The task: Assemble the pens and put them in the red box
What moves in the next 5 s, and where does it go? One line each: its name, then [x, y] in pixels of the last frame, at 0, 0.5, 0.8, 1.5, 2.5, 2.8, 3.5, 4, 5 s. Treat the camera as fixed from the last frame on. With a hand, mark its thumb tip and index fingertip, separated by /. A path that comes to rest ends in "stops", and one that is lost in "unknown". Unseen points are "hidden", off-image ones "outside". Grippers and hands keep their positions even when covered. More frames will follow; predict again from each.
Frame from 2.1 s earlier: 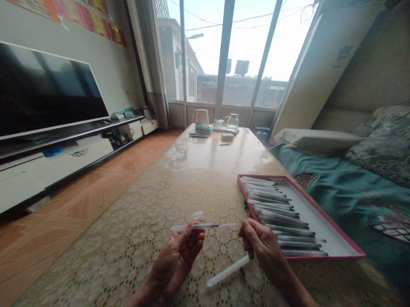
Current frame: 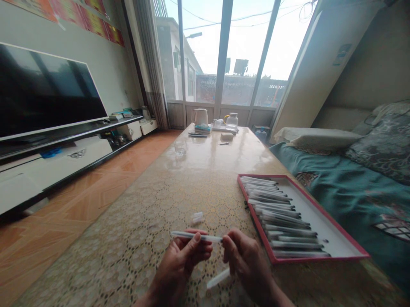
translucent white pen barrel: [197, 236] [197, 236] [198, 236] [199, 237] [205, 236] [221, 224] [216, 229] [214, 230] [218, 238]
clear pen cap: [198, 220] [198, 220] [198, 220] [198, 220] [198, 226] [197, 228] [195, 228] [197, 230] [202, 234]
left hand: [202, 235]/[203, 234] [202, 235]/[205, 234] [204, 235]/[205, 235] [205, 236]/[206, 236] [195, 232]/[204, 220] [194, 232]/[199, 228] [198, 229]/[197, 227] [199, 232]/[199, 231] [205, 238]/[207, 229]
right hand: [223, 238]/[225, 255] [225, 238]/[224, 255] [224, 239]/[225, 256] [225, 239]/[227, 260] [223, 243]/[218, 249] [234, 233]/[228, 230] [234, 235]/[227, 233] [236, 234]/[227, 232] [230, 242]/[230, 252]

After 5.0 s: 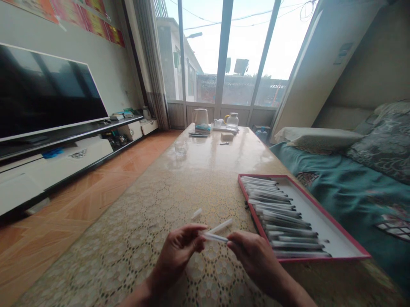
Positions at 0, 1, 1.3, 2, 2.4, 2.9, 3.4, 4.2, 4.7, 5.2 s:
translucent white pen barrel: [216, 229] [213, 231] [218, 243] [227, 234] [198, 233] [192, 234] [191, 230] [176, 223] [177, 223] [184, 223]
thin pen ink refill: hidden hidden hidden hidden hidden hidden [254, 225] [213, 234] [208, 231] hidden
small black pen end plug: hidden hidden hidden hidden hidden hidden [244, 208] [244, 208] [244, 208] [235, 215]
left hand: [205, 238]/[207, 229] [191, 222]/[192, 220] [197, 230]/[197, 234] [200, 232]/[201, 229] [195, 226]/[201, 231] [191, 221]/[195, 233] [194, 223]/[195, 230] [180, 220]/[180, 222] [182, 220]/[185, 223] [183, 223]/[187, 222]
right hand: [230, 242]/[230, 252] [236, 227]/[222, 222] [239, 227]/[232, 230] [238, 242]/[233, 246] [260, 237]/[258, 233] [264, 236]/[263, 238] [263, 240]/[261, 244] [231, 243]/[231, 252] [223, 240]/[222, 244] [248, 214]/[239, 216]

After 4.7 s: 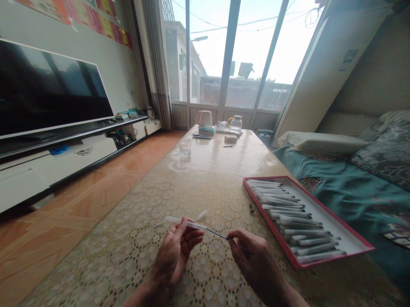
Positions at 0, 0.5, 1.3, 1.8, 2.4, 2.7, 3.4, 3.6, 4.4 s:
translucent white pen barrel: [186, 223] [191, 223] [195, 225] [199, 228] [202, 231] [203, 231] [203, 231] [203, 231] [207, 234]
small black pen end plug: [252, 211] [243, 218] [227, 230] [224, 232] [227, 236] [226, 236] [226, 237] [225, 236] hidden
left hand: [190, 220]/[192, 223] [190, 223]/[194, 222] [201, 224]/[203, 225] [204, 226]/[207, 227] [208, 230]/[210, 231] [208, 230]/[210, 230] [209, 230]/[211, 230] [208, 229]/[211, 229] [217, 238]/[216, 236]
right hand: [231, 242]/[229, 246] [254, 217]/[244, 218] [228, 234]/[226, 234] [223, 235]/[224, 236] [228, 232]/[226, 249] [227, 234]/[227, 251] [227, 236]/[226, 250] [227, 236]/[225, 245] [224, 243]/[220, 245]

